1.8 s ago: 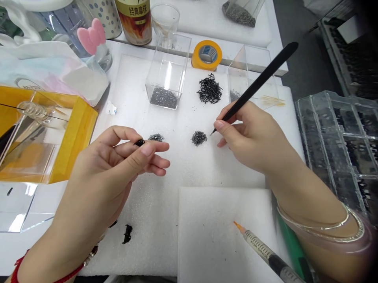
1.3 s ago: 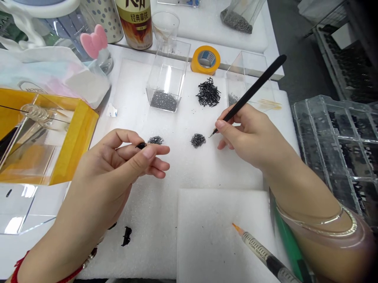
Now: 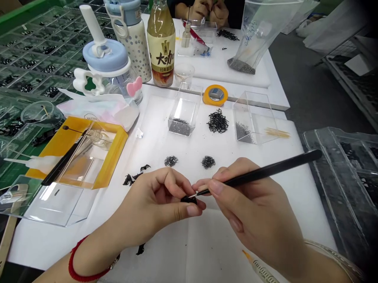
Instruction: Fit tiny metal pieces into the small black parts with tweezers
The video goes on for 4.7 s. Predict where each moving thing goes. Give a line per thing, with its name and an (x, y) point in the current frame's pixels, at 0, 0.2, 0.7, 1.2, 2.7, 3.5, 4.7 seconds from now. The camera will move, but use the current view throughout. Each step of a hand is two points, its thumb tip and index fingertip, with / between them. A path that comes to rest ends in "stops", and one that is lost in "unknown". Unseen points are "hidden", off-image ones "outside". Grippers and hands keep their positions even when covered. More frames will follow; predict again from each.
black tweezers: (259, 173) (260, 174) (256, 172) (247, 170) (236, 158) (208, 157) (206, 148)
small black plastic part: (189, 200) (189, 199) (189, 200) (190, 203) (149, 160) (148, 154) (149, 156)
left hand: (201, 212)/(179, 203) (203, 209)/(179, 200) (200, 210)/(180, 201) (201, 214)/(181, 204) (163, 164)/(152, 161) (157, 154)/(153, 155) (157, 154)/(154, 158)
right hand: (210, 178)/(219, 185) (209, 180)/(219, 187) (212, 179)/(219, 180) (209, 178)/(216, 183) (198, 165)/(204, 164) (175, 165)/(177, 166) (177, 166)/(181, 165)

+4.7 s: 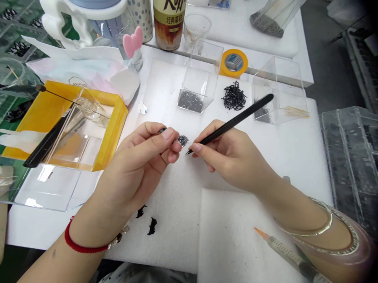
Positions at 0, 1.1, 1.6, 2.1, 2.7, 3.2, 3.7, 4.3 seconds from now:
black tweezers: (230, 124) (234, 123) (241, 128) (245, 134) (249, 116) (244, 117) stops
small black plastic part: (162, 131) (167, 133) (166, 134) (166, 134) (166, 133) (167, 134) (168, 135) (172, 137)
left hand: (172, 130)/(170, 134) (175, 133)/(177, 139) (174, 134)/(177, 138) (176, 135)/(176, 138) (177, 136)/(176, 139) (174, 134)/(177, 139) (176, 136)/(179, 138) (174, 136)/(177, 135)
right hand: (190, 146)/(196, 145) (191, 147)/(199, 147) (196, 152)/(197, 152) (197, 156)/(197, 156) (202, 145)/(207, 144) stops

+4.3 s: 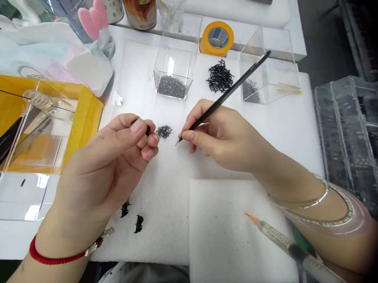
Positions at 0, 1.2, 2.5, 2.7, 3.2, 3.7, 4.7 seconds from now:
black tweezers: (224, 97) (218, 97) (257, 78) (261, 77) (255, 81) (254, 79) (237, 90)
small black plastic part: (141, 126) (150, 124) (173, 141) (173, 141) (174, 142) (175, 145) hidden
left hand: (144, 125)/(143, 122) (162, 130)/(154, 121) (178, 149)/(171, 137) (178, 149)/(171, 137) (178, 148)/(172, 136) (181, 151)/(173, 142) unknown
right hand: (183, 134)/(188, 132) (182, 134)/(186, 131) (195, 118)/(208, 117) (197, 118)/(210, 118) (197, 118)/(211, 118) (196, 120)/(210, 121) (189, 118)/(204, 117)

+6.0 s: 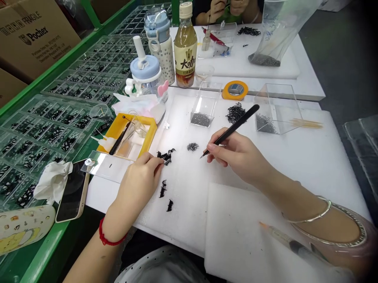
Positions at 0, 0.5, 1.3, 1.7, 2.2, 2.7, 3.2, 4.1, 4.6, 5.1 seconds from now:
black tweezers: (231, 130) (232, 131) (217, 143) (211, 151) (206, 152) (206, 153) (208, 152) (209, 153) (210, 154) (207, 151)
left hand: (160, 164)/(162, 163) (180, 176)/(180, 177) (167, 171)/(170, 173) (163, 185)/(165, 183) (169, 193)/(164, 192) (163, 187)/(160, 180) (167, 184)/(163, 179) (167, 185)/(163, 178) (167, 186)/(164, 180) (167, 184)/(164, 176)
right hand: (207, 144)/(211, 144) (206, 145)/(211, 145) (195, 160)/(201, 157) (186, 166)/(192, 164) (184, 166)/(188, 165) (183, 167)/(186, 166) (184, 167)/(187, 166) (183, 170)/(185, 169) stops

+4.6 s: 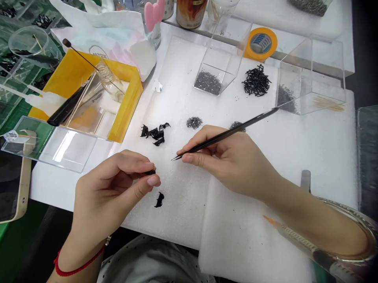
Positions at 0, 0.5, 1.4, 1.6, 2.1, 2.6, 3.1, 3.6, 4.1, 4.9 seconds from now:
black tweezers: (226, 134) (222, 129) (222, 128) (226, 126) (296, 102) (313, 96) (320, 95) (309, 99) (302, 98) (294, 94)
small black plastic part: (150, 172) (150, 171) (151, 171) (150, 167) (195, 138) (199, 143) (200, 145) (200, 144) (200, 145) (186, 129)
left hand: (156, 178)/(153, 171) (157, 175)/(152, 166) (157, 174)/(152, 165) (157, 176)/(152, 163) (194, 141)/(205, 135) (199, 146)/(209, 138) (201, 151)/(207, 139) (201, 150)/(208, 140) (201, 149)/(208, 138) (189, 131)/(190, 122)
right hand: (181, 155)/(183, 154) (180, 153)/(183, 153) (179, 154)/(184, 154) (180, 153)/(186, 153) (231, 119)/(246, 122) (229, 126)/(241, 128) (224, 129)/(237, 130) (229, 125)/(241, 125) (227, 127)/(238, 126) (219, 116)/(227, 114)

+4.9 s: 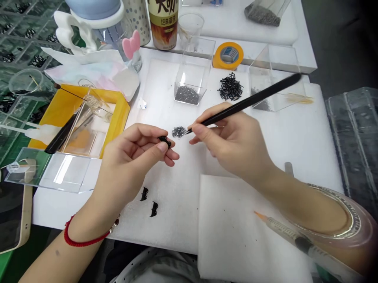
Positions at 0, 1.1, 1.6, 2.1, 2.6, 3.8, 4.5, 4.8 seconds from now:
black tweezers: (245, 104) (295, 74) (273, 90) (263, 93) (264, 92) (270, 209) (252, 111) (241, 118)
small black plastic part: (165, 141) (161, 142) (165, 147) (166, 149) (170, 152) (176, 163) (179, 157) (182, 159)
left hand: (168, 143)/(167, 136) (166, 145)/(164, 136) (170, 149)/(165, 138) (169, 152)/(169, 141) (174, 155)/(173, 146) (182, 162)/(183, 156) (184, 159)/(179, 153) (187, 161)/(182, 157)
right hand: (193, 126)/(199, 124) (230, 116)/(233, 112) (238, 121)/(241, 118) (235, 120)/(240, 118) (235, 120)/(241, 118) (205, 176)/(204, 198) (216, 136)/(218, 127) (209, 138)/(210, 134)

